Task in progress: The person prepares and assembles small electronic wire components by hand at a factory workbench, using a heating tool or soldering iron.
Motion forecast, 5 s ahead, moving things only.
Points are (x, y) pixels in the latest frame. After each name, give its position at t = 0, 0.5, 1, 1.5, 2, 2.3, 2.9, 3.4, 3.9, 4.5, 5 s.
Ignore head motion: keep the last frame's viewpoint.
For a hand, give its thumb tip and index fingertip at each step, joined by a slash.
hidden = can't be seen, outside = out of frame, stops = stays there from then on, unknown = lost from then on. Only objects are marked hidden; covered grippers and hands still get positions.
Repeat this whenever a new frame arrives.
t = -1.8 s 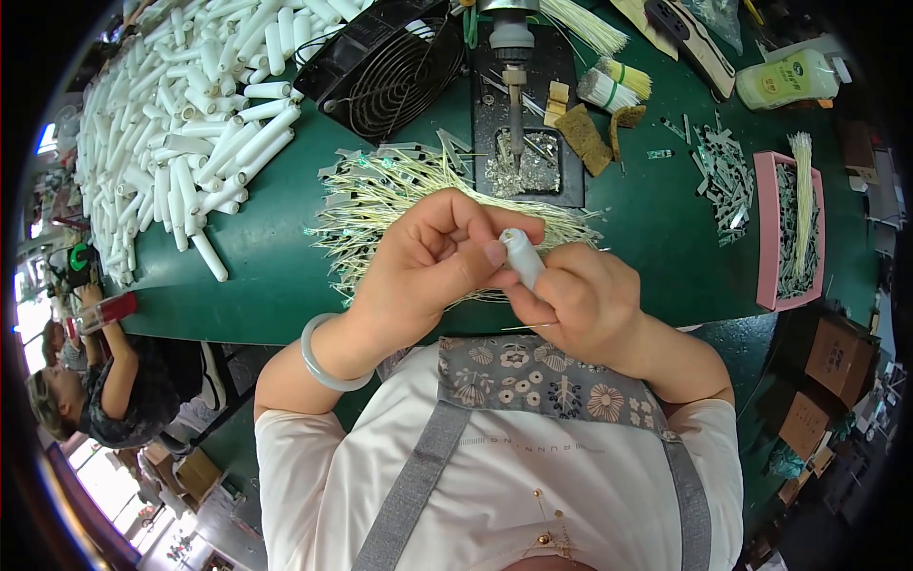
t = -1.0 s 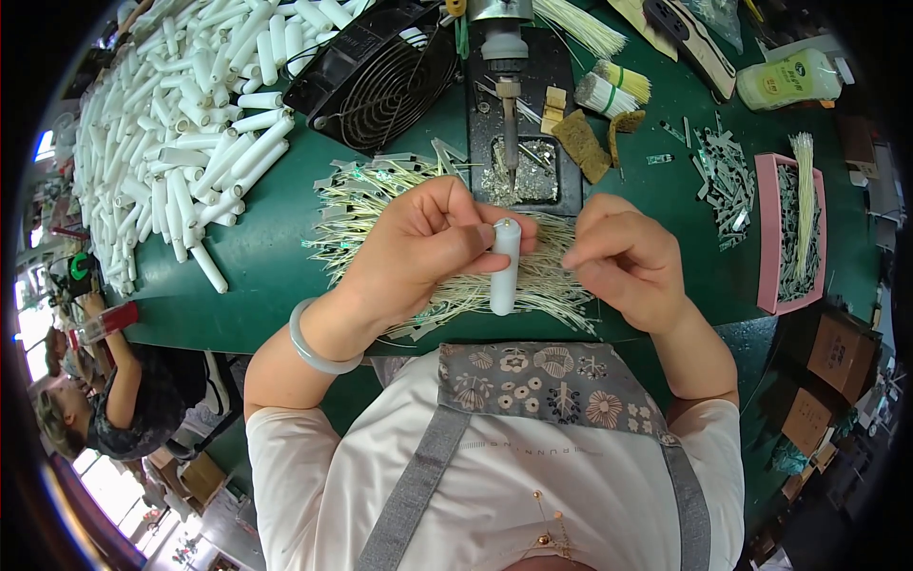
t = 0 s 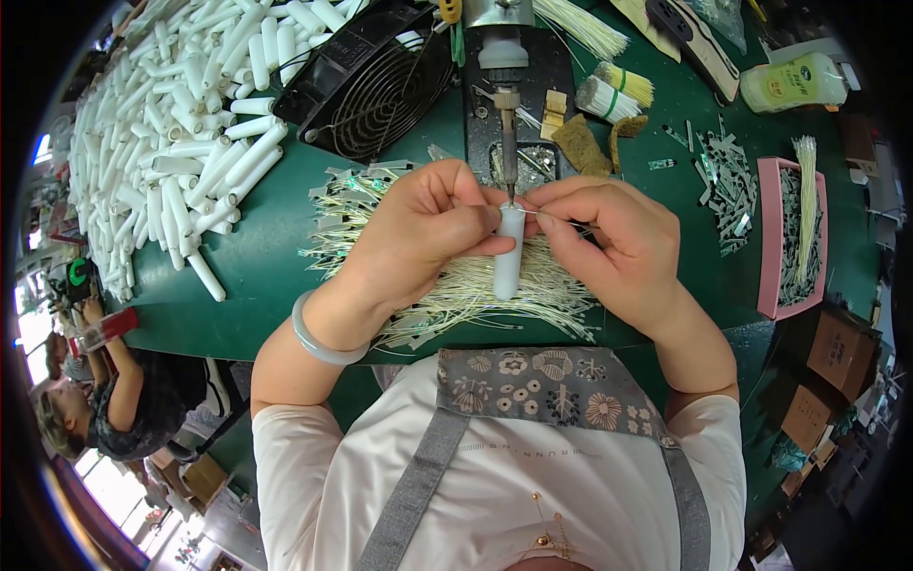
white plastic tube: (508, 253) (509, 248) (502, 260) (508, 298) (513, 292) (516, 283) (513, 283) (515, 264) (517, 255) (519, 247) (518, 245)
small circuit board with wires: hidden hidden hidden hidden (460, 306) (464, 302) (470, 291) (471, 275) (471, 260) (473, 245) (472, 243)
thin solder wire: (539, 213) (538, 207) (537, 245) (526, 329) (535, 335) (539, 327) (537, 332) (548, 242) (541, 228) (543, 212) (540, 209)
left hand: (491, 212)/(477, 214) (488, 208)/(478, 211) (486, 225)/(471, 227) (474, 263)/(472, 240) (477, 282)/(475, 257) (469, 275)/(466, 260) (483, 267)/(463, 268) (490, 241)/(473, 247) (488, 229)/(473, 229) (496, 211)/(477, 214) (495, 210)/(475, 213)
right hand: (543, 220)/(553, 214) (544, 214)/(550, 211) (546, 249)/(572, 236) (535, 307)/(555, 307) (524, 314)/(555, 316) (519, 308)/(558, 313) (526, 306)/(549, 303) (558, 254)/(564, 246) (546, 238)/(550, 225) (549, 225)/(551, 212) (546, 218)/(549, 207)

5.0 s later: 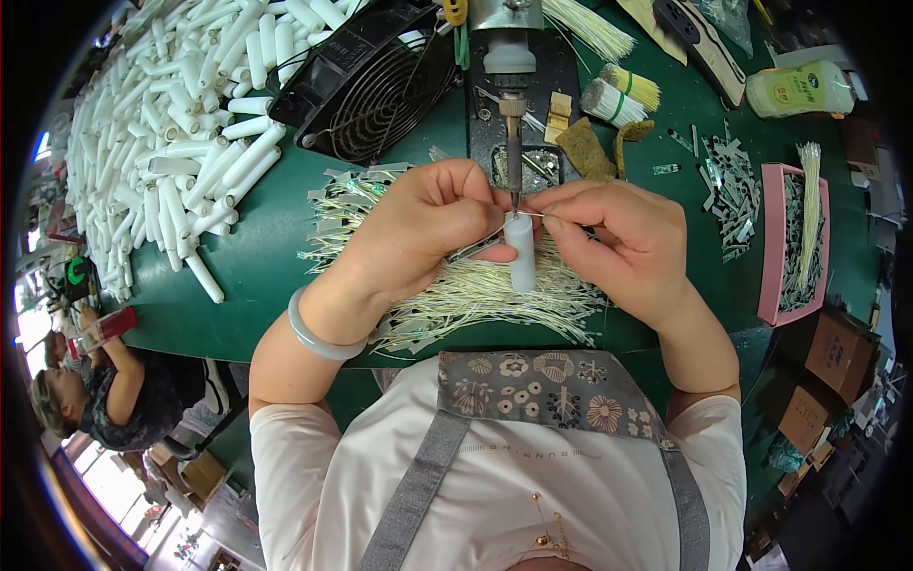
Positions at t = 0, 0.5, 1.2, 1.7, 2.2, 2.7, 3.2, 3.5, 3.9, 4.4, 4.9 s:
white plastic tube: (521, 253) (520, 256) (498, 303) (480, 331) (528, 289) (525, 275) (526, 264) (524, 258) (526, 258) (516, 285) (481, 336)
small circuit board with wires: (474, 250) (475, 257) (455, 314) (417, 362) (479, 294) (479, 280) (477, 263) (476, 256) (477, 254) (470, 290) (420, 359)
thin solder wire: (544, 216) (542, 215) (535, 328) (530, 349) (556, 265) (545, 249) (540, 228) (539, 221) (540, 219) (559, 296) (518, 370)
left hand: (498, 216)/(477, 219) (499, 221)/(484, 229) (461, 281)/(439, 288) (447, 316)/(428, 316) (495, 261)/(478, 265) (494, 248)/(481, 252) (494, 230)/(481, 234) (497, 222)/(480, 228) (498, 219)/(482, 225) (482, 253)/(461, 257) (435, 312)/(416, 321)
right hand: (550, 225)/(552, 214) (554, 227)/(562, 220) (514, 329)/(541, 316) (516, 346)/(539, 335) (560, 277)/(571, 265) (547, 257)/(561, 249) (546, 236)/(561, 231) (549, 228)/(556, 223) (549, 226)/(556, 220) (539, 299)/(585, 285) (496, 363)/(535, 362)

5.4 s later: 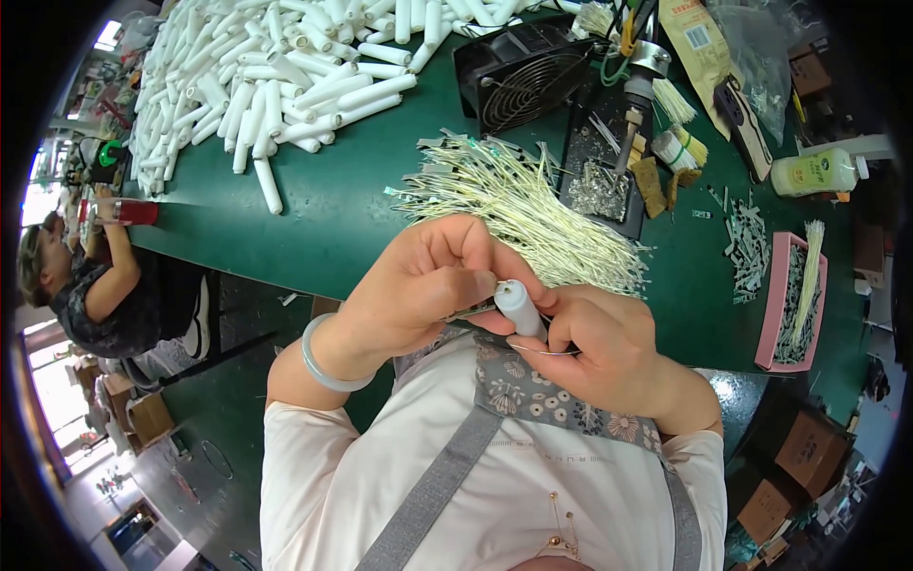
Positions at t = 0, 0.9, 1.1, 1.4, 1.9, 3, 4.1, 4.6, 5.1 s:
white plastic tube: (268, 186) (268, 186) (274, 201) (479, 321) (562, 286) (717, 333) (666, 298) (632, 317) (622, 279)
small circuit board with wires: hidden hidden hidden hidden hidden (515, 240) (575, 262) (577, 274) (575, 281)
thin solder wire: (542, 351) (554, 363) (542, 359) (525, 353) (560, 310) (690, 348) (636, 317) (600, 334) hidden
left hand: (490, 277)/(471, 284) (261, 229)/(262, 200) (266, 214)/(276, 190) (455, 320)/(473, 284) (407, 225)/(413, 209) (489, 245)/(507, 233) (549, 261)/(563, 253) (570, 269)/(570, 257) (560, 283)/(560, 270)
right hand: (525, 346)/(565, 346) (530, 345)/(544, 334) (539, 336)/(539, 311) (519, 338)/(520, 295) (559, 309)/(566, 271) (638, 331)/(657, 310) (607, 284)/(618, 272) (587, 295)/(595, 289) (584, 293)/(592, 267)

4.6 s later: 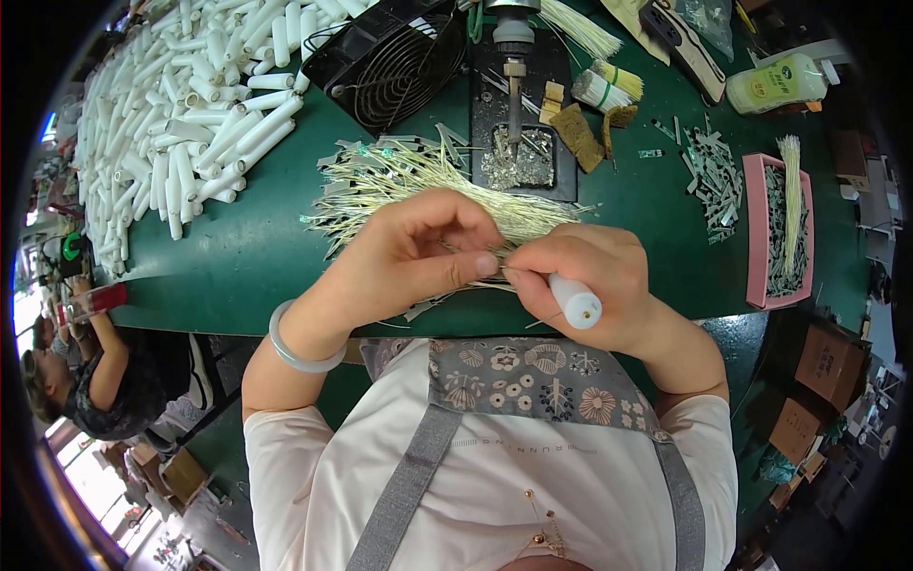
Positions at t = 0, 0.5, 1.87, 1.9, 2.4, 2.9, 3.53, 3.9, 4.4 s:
white plastic tube: (573, 298) (557, 255) (506, 273) (507, 273) (521, 271) (522, 256) (523, 233) stops
small circuit board with wires: (501, 263) (501, 269) (462, 288) (462, 288) (453, 270) (463, 246) (467, 214) stops
thin solder wire: (541, 323) hidden (534, 324) (534, 324) (563, 313) (537, 228) (539, 196) stops
left hand: (490, 259)/(489, 245) (485, 276)/(479, 263) (486, 255)/(472, 257) (485, 255)/(472, 256) (487, 241)/(468, 243) (486, 218)/(478, 219) (494, 188)/(491, 187) (494, 182)/(496, 181) (493, 190)/(492, 190)
right hand: (520, 281)/(522, 275) (517, 280)/(520, 249) (508, 306)/(543, 289) (508, 306)/(544, 290) (544, 301)/(556, 272) (547, 242)/(550, 224) (548, 204)/(553, 197) stops

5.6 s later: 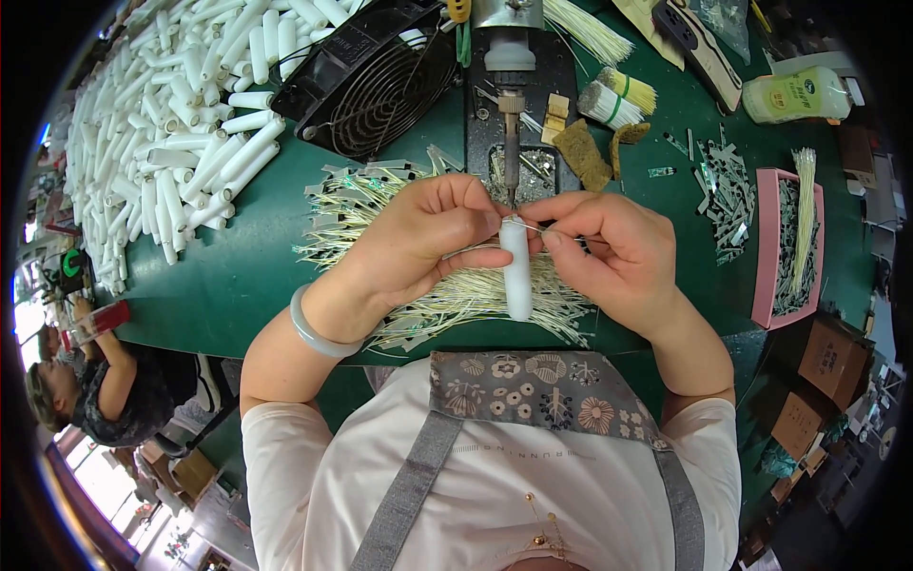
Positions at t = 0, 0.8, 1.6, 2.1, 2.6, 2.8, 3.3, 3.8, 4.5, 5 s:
white plastic tube: (516, 268) (518, 263) (515, 305) (514, 324) (511, 322) (510, 326) (505, 329) (503, 327) (514, 298) (513, 293)
small circuit board with wires: (468, 250) (467, 239) (467, 303) (467, 347) (469, 340) (470, 338) (452, 313) (445, 310) (476, 323) (466, 313)
thin solder wire: (541, 230) hidden (532, 341) (519, 359) (519, 356) (521, 355) (517, 356) (522, 352) (530, 346) (529, 339)
left hand: (489, 221)/(489, 221) (484, 208)/(488, 209) (484, 282)/(487, 277) (479, 331)/(492, 318) (489, 328)/(496, 313) (486, 325)/(492, 311) (484, 353)/(494, 328) (487, 323)/(483, 310) (485, 294)/(481, 291) (480, 287)/(473, 276)

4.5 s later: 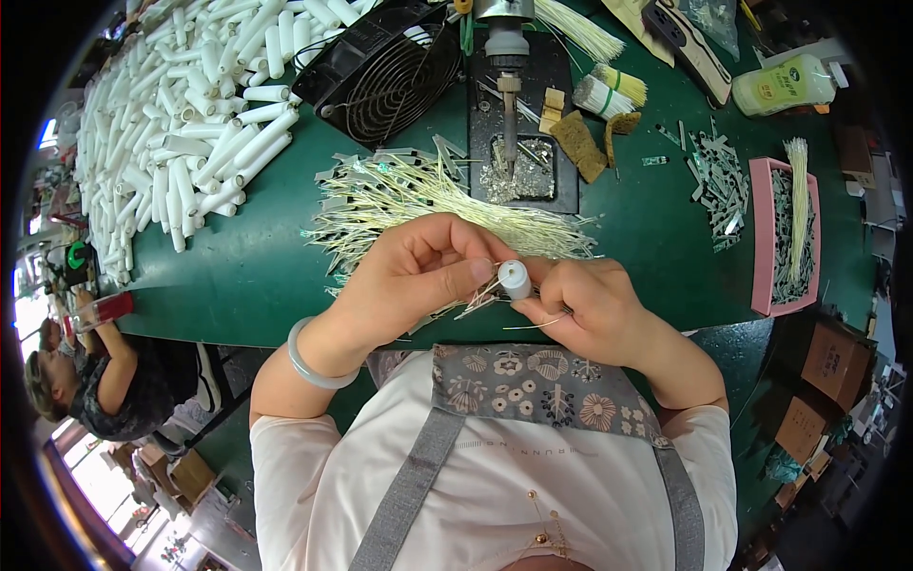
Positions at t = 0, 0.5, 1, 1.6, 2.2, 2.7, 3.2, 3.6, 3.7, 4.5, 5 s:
white plastic tube: (515, 280) (513, 274) (511, 278) (519, 250) (516, 235) (518, 233) (519, 231) (521, 232) (520, 232) (512, 261) (473, 317)
small circuit board with wires: (478, 297) (468, 290) (470, 302) (476, 258) (474, 241) (477, 236) (478, 233) (480, 233) (478, 233) (459, 279) (403, 340)
thin solder wire: (531, 327) (530, 319) (531, 321) (547, 235) (540, 209) (538, 203) (538, 199) (539, 198) (538, 198) (540, 292) (520, 357)
left hand: (486, 268)/(483, 267) (481, 264)/(475, 255) (488, 260)/(471, 263) (499, 217)/(474, 222) (496, 200)/(473, 208) (494, 197)/(476, 205) (492, 194)/(472, 202) (493, 192)/(477, 200) (493, 193)/(477, 201) (483, 228)/(457, 237) (431, 278)/(408, 290)
right hand: (521, 307)/(553, 301) (518, 295)/(549, 292) (519, 300)/(554, 300) (558, 246)/(565, 234) (545, 219)/(551, 207) (546, 214)/(548, 202) (547, 209)/(548, 200) (547, 210)/(547, 200) (547, 209)/(547, 200) (525, 293)/(561, 276) (493, 358)/(528, 347)

